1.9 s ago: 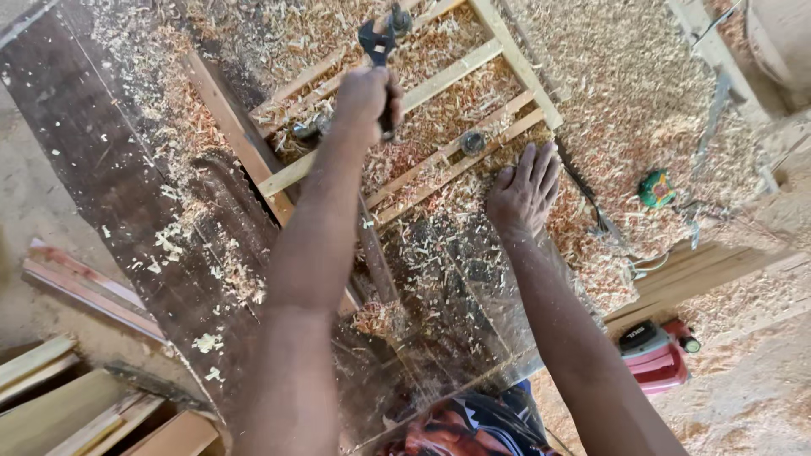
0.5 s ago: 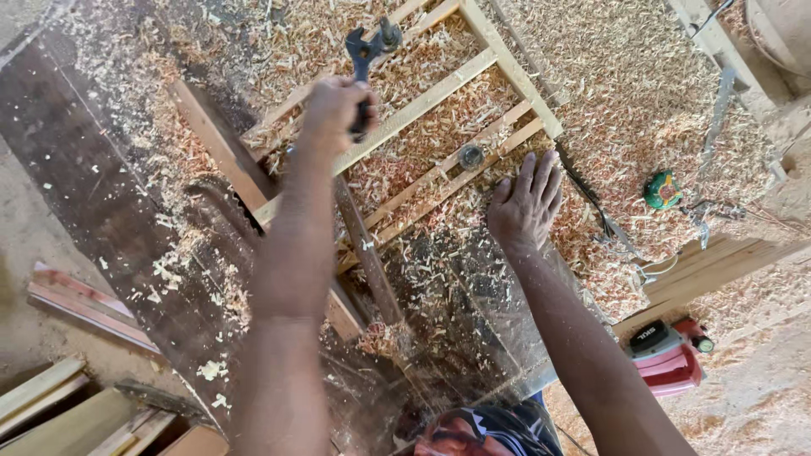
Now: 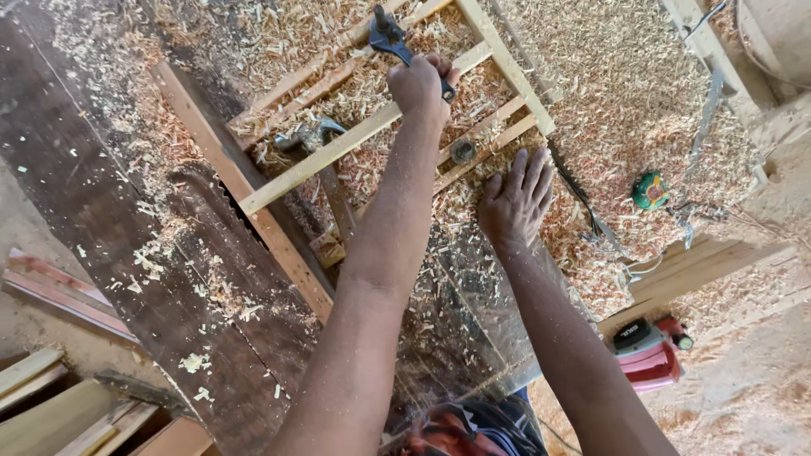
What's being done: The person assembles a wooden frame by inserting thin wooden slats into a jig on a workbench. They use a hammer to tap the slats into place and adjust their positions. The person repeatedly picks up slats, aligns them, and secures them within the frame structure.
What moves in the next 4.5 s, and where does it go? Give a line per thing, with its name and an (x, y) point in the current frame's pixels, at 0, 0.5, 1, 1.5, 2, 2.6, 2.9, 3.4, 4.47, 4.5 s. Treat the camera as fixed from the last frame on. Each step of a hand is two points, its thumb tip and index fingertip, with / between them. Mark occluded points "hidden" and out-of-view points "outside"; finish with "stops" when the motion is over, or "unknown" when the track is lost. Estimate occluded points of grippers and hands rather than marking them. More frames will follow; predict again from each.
adjustable wrench: (408, 56) (399, 57) (369, 56) (359, 43) (358, 98) (491, 384) (516, 401) (530, 327) hidden hidden
left hand: (427, 59)/(420, 50) (422, 54)/(429, 55) (371, 57)/(353, 25) (357, 64)/(364, 25) (368, 128)/(350, 118) (483, 408)/(475, 387) (525, 410)/(520, 398) (448, 440)/(440, 424) (457, 430)/(452, 423) (466, 429)/(461, 421)
right hand: (499, 175)/(528, 148) (493, 178)/(525, 150) (488, 177)/(522, 150) (498, 180)/(533, 151) (494, 169)/(531, 141) (521, 221)/(529, 192) (524, 424)/(515, 401) (530, 323)/(522, 329) (535, 353)/(536, 357) (539, 356)/(540, 359)

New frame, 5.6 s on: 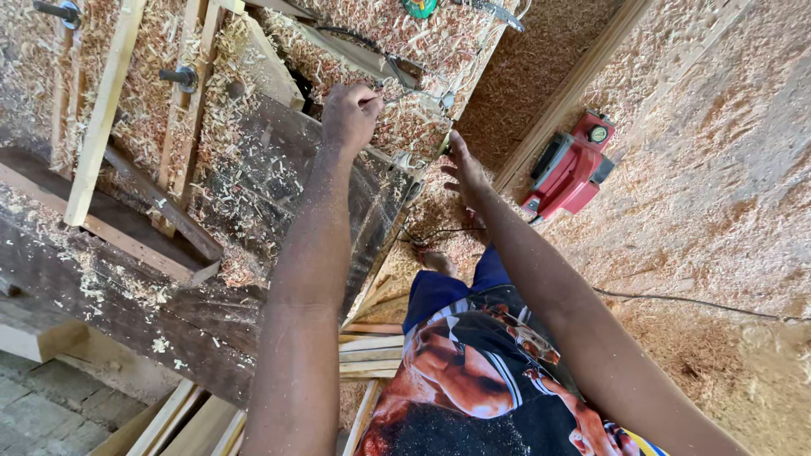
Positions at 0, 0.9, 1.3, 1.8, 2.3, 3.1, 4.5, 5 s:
left hand: (390, 89)/(381, 89) (394, 114)/(384, 113) (395, 121)/(382, 117) (383, 108)/(369, 105) (382, 104)/(367, 98) (383, 103)/(367, 96) (418, 331)/(422, 333) (436, 358)/(448, 354)
right hand: (452, 122)/(449, 129) (462, 188)/(456, 187) (475, 210)/(469, 189) (469, 145)/(463, 147) (447, 133)/(444, 134) (443, 125)/(444, 140) (411, 261)/(413, 251) (306, 349)/(253, 357)

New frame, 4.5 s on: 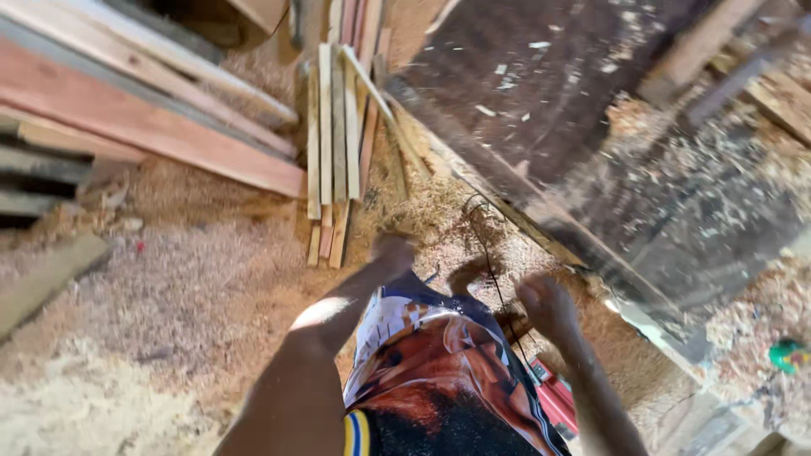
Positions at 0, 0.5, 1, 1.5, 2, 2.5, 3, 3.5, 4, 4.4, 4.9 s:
pale wooden slat: (387, 111) (387, 111) (388, 131) (351, 108) (320, 79) (518, 169) (469, 256) (567, 185) (574, 182) (579, 175) (590, 164)
left hand: (411, 254)/(406, 257) (362, 255)/(358, 263) (421, 163)/(404, 161) (388, 156)/(386, 162) (338, 210)/(331, 207) (421, 292)/(427, 255) (353, 337)/(371, 299) (471, 295)/(474, 262) (479, 298)/(483, 263) (482, 290)/(485, 258) (495, 278)/(496, 246)
right hand: (520, 289)/(523, 288) (439, 144)/(451, 79) unknown

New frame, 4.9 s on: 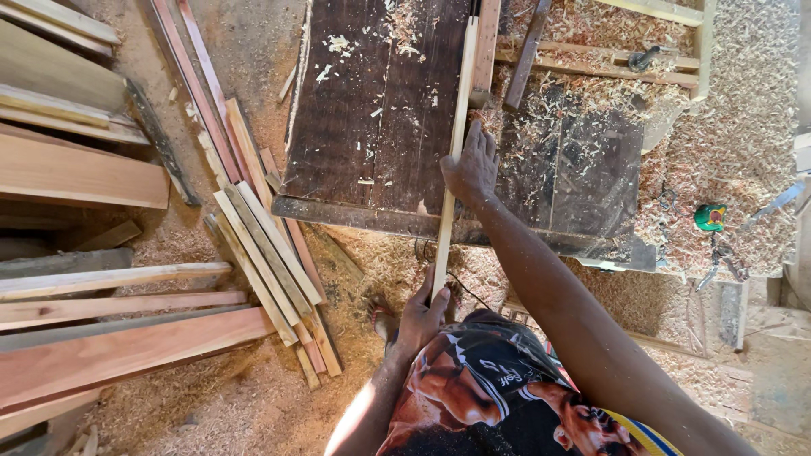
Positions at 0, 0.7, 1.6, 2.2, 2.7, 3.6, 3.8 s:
claw hammer with wooden handle: (530, 48) (530, 48) (530, 48) (530, 48) (540, 36) (590, 111) (679, 139)
pale wooden slat: (455, 162) (456, 152) (394, 178) (375, 163) (379, 124) stops
left hand: (447, 292)/(433, 265) (451, 286)/(433, 256) (373, 267)/(390, 284) (363, 254)/(369, 267) (373, 243)/(349, 230) (435, 198)/(410, 169) (459, 163)/(428, 129)
right hand: (447, 161)/(483, 115) (448, 149)/(472, 118) (447, 223)/(457, 193) (512, 183)/(539, 165) (516, 83)/(511, 90) (578, 172)/(581, 175) (660, 196)/(663, 201)

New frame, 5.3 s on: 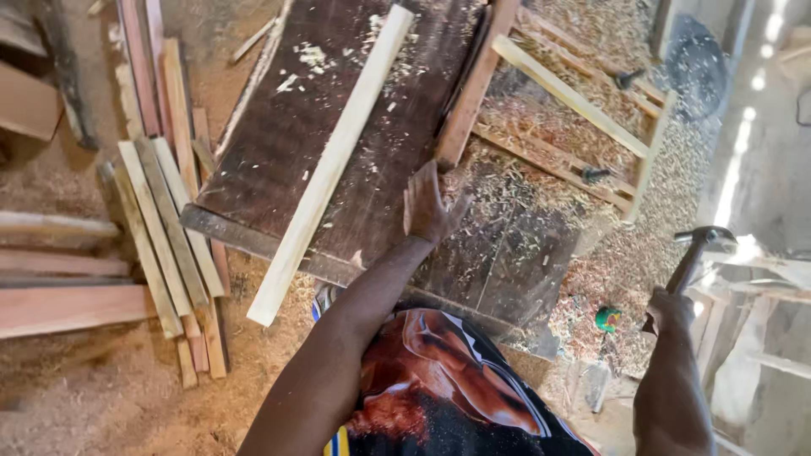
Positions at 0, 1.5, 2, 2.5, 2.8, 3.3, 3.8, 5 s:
claw hammer with wooden handle: (682, 276) (663, 254) (675, 255) (701, 284) (646, 260) (676, 268) (673, 164) (548, 165)
pale wooden slat: (333, 162) (333, 162) (333, 162) (333, 162) (333, 162) (333, 162) (333, 162) (335, 142)
left hand: (472, 194)/(432, 153) (474, 194)/(434, 153) (470, 197)/(433, 157) (463, 203)/(424, 162) (462, 203)/(421, 162) (455, 195)/(418, 163) (438, 180)/(417, 168) (301, 277)/(264, 261)
right hand: (648, 276)/(657, 301) (643, 278)/(657, 292) (656, 273)/(673, 291) (667, 296)/(673, 314) (620, 286)/(631, 293) (650, 286)/(651, 303) (654, 203)/(659, 210) (535, 178)/(527, 189)

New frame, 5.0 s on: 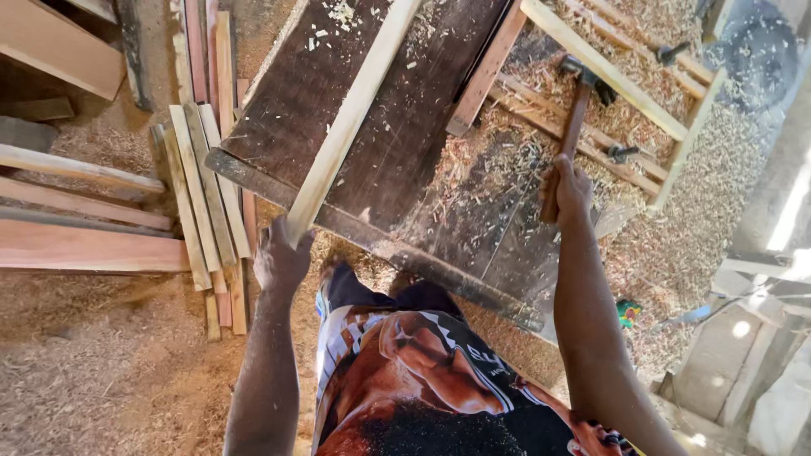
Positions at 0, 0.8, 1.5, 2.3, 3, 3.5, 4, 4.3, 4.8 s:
claw hammer with wooden handle: (570, 133) (550, 163) stops
pale wooden slat: (357, 104) (384, 199) (398, 215) (402, 203) (406, 196) (407, 192) (412, 185) (415, 180) (420, 169)
left hand: (313, 234)/(280, 215) (326, 347)/(323, 303) (350, 346)/(343, 302) (349, 336)/(344, 291) (354, 329)/(349, 282) (358, 324)/(352, 276) (359, 317)/(356, 269) (363, 310)/(360, 263) (371, 297)/(368, 250)
right hand: (561, 155)/(552, 167) (367, 212)/(408, 192) (387, 220)/(429, 186) (392, 209)/(433, 177) (397, 201)/(436, 171) (400, 196)/(443, 168) (405, 189)/(456, 161) (408, 184)/(462, 157) (413, 170)/(473, 144)

